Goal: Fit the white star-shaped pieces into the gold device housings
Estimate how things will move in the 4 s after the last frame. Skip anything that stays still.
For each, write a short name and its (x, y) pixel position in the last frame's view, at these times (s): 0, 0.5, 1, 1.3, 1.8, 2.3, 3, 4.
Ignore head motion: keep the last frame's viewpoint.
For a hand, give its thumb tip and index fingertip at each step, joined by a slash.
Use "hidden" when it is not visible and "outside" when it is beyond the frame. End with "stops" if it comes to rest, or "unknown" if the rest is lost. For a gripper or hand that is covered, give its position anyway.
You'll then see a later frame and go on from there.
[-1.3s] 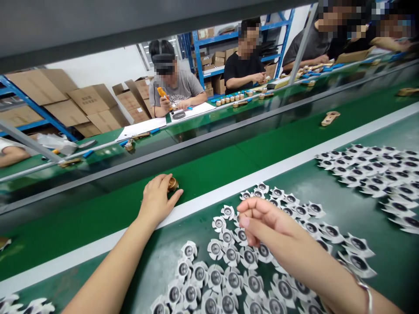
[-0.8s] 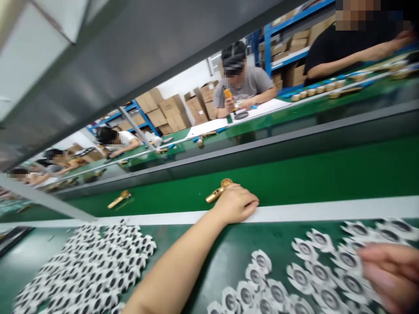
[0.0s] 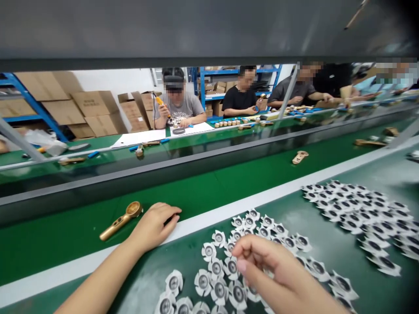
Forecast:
gold fan housing: (300, 157) (296, 156) (254, 166) (216, 181) (213, 179) (216, 197) (236, 201) (242, 209)
white star-shaped piece: hidden hidden hidden hidden (267, 214) (267, 214) (243, 215) (249, 218)
left hand: (178, 218)/(183, 213) (177, 217)/(183, 210) (188, 201)/(190, 201) (222, 192)/(231, 205) (212, 193)/(214, 192) (216, 192)/(214, 200) (228, 211)/(225, 214) (224, 220)/(232, 215)
right hand: (238, 259)/(237, 266) (276, 165)/(280, 163) (260, 168)/(259, 166) (234, 212)/(227, 213) (270, 212)/(265, 216) (271, 211)/(269, 212) (250, 210)/(245, 201) (250, 210)/(242, 200)

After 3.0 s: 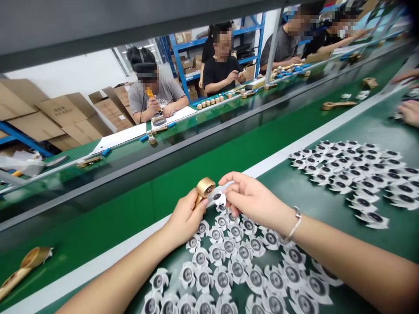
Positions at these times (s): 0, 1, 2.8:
gold fan housing: (204, 189) (213, 197) (90, 230)
left hand: (207, 199)/(205, 201) (203, 209)/(210, 202) (193, 190)/(196, 184)

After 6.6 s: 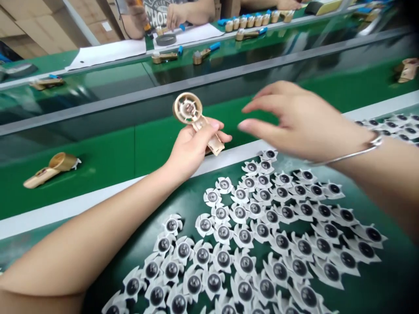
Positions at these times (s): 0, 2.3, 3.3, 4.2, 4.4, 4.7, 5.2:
gold fan housing: (195, 119) (241, 139) (254, 155) (240, 129) (217, 108) (194, 116) (182, 115)
gold fan housing: (407, 70) (407, 70) (407, 70) (407, 70) (407, 70) (407, 70) (297, 103)
white star-shaped piece: (269, 155) (265, 167) (262, 166) (241, 138) (215, 116) (200, 122) hidden
left hand: (220, 123)/(220, 128) (226, 155)/(230, 144) (224, 166)/(243, 151) (234, 155)/(230, 145) (216, 123)/(210, 147) (202, 128)/(183, 132) (197, 127)/(172, 112)
right hand: (246, 128)/(243, 119) (271, 162)/(263, 159) (264, 160)/(263, 142) (315, 145)/(297, 123) (360, 110)/(352, 107) (350, 116)/(343, 115) (302, 108)/(307, 107)

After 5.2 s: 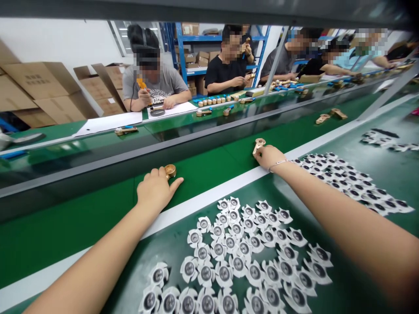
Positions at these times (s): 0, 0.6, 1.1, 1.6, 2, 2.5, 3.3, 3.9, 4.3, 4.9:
gold fan housing: (170, 171) (10, 236) stops
gold fan housing: (259, 147) (188, 192) (189, 186) (191, 185) (203, 189) (213, 200) (217, 210) (183, 174) (156, 189) (156, 189)
gold fan housing: (323, 119) (323, 119) (323, 119) (323, 119) (323, 119) (323, 119) (323, 119) (323, 119) (323, 119) (280, 135)
white star-shaped piece: (264, 208) (264, 208) (264, 208) (251, 192) (222, 209) (224, 209) (231, 216) hidden hidden hidden
left hand: (181, 177)/(163, 167) (206, 183)/(212, 193) (200, 182)/(201, 188) (204, 184)/(203, 191) (217, 197)/(217, 200) (215, 211)/(217, 212) (211, 214)/(218, 203) (188, 185)/(179, 177) (197, 192)/(198, 176) (198, 195)/(201, 182)
right hand: (255, 155)/(258, 154) (225, 217)/(210, 204) (270, 195)/(260, 200) (255, 193)/(256, 196) (232, 211)/(232, 215) (230, 202)/(232, 194) (230, 198)/(227, 184) (253, 175)/(250, 172) (268, 155)/(271, 154) (270, 145)/(272, 141)

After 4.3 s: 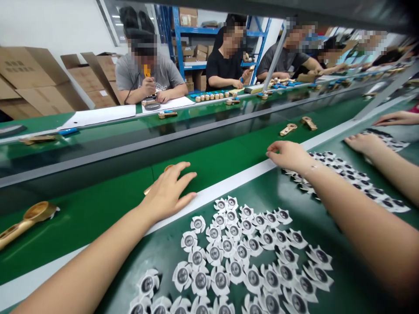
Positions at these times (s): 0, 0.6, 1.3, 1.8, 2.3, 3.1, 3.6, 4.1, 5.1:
gold fan housing: (288, 129) (280, 132) (183, 196) (178, 184) (184, 184) (212, 194) (215, 195) (196, 178) (100, 195)
gold fan housing: (309, 123) (309, 123) (309, 123) (309, 123) (309, 123) (309, 123) (309, 123) (309, 123) (175, 183)
white star-shaped piece: (231, 203) (231, 203) (231, 203) (231, 203) (231, 206) (221, 203) (224, 204) (203, 180) hidden
left hand: (192, 192)/(193, 174) (193, 195)/(197, 180) (201, 180)/(208, 190) (192, 177)/(192, 183) (198, 181)/(197, 187) (211, 204)/(208, 208) (204, 208)/(206, 203) (206, 195)/(192, 189) (189, 174)/(196, 177)
right hand: (267, 153)/(269, 152) (268, 142)/(270, 139) (211, 218)/(201, 229) (241, 195)/(234, 201) (239, 199)/(239, 207) (228, 197)/(228, 186) (229, 194)/(228, 179) (236, 177)/(231, 173) (197, 210)/(189, 219)

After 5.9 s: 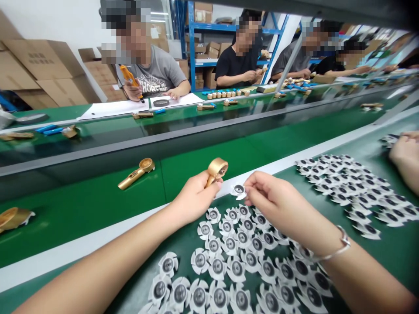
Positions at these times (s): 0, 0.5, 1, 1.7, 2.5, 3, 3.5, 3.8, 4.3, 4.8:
gold fan housing: (216, 171) (235, 184) (237, 186) (237, 183) (241, 184) (243, 185) (243, 184) (246, 184) (246, 186) (202, 161)
white star-shaped piece: (239, 190) (240, 193) (241, 196) (243, 191) (244, 196) (244, 195) (243, 196) (243, 195) (247, 198) (199, 169)
left hand: (222, 183)/(221, 186) (225, 195)/(222, 199) (220, 197)/(218, 199) (225, 196)/(222, 200) (229, 197)/(226, 201) (225, 198)/(223, 199) (228, 197)/(225, 201) (228, 197)/(225, 200) (222, 198)/(224, 197) (191, 170)/(189, 163)
right hand: (248, 189)/(248, 195) (249, 188)/(249, 176) (249, 186)/(253, 168) (250, 186)/(252, 171) (252, 187)/(252, 177) (251, 188)/(251, 177) (250, 187)/(252, 177) (252, 187)/(253, 177) (251, 186)/(244, 175) (256, 180)/(249, 173)

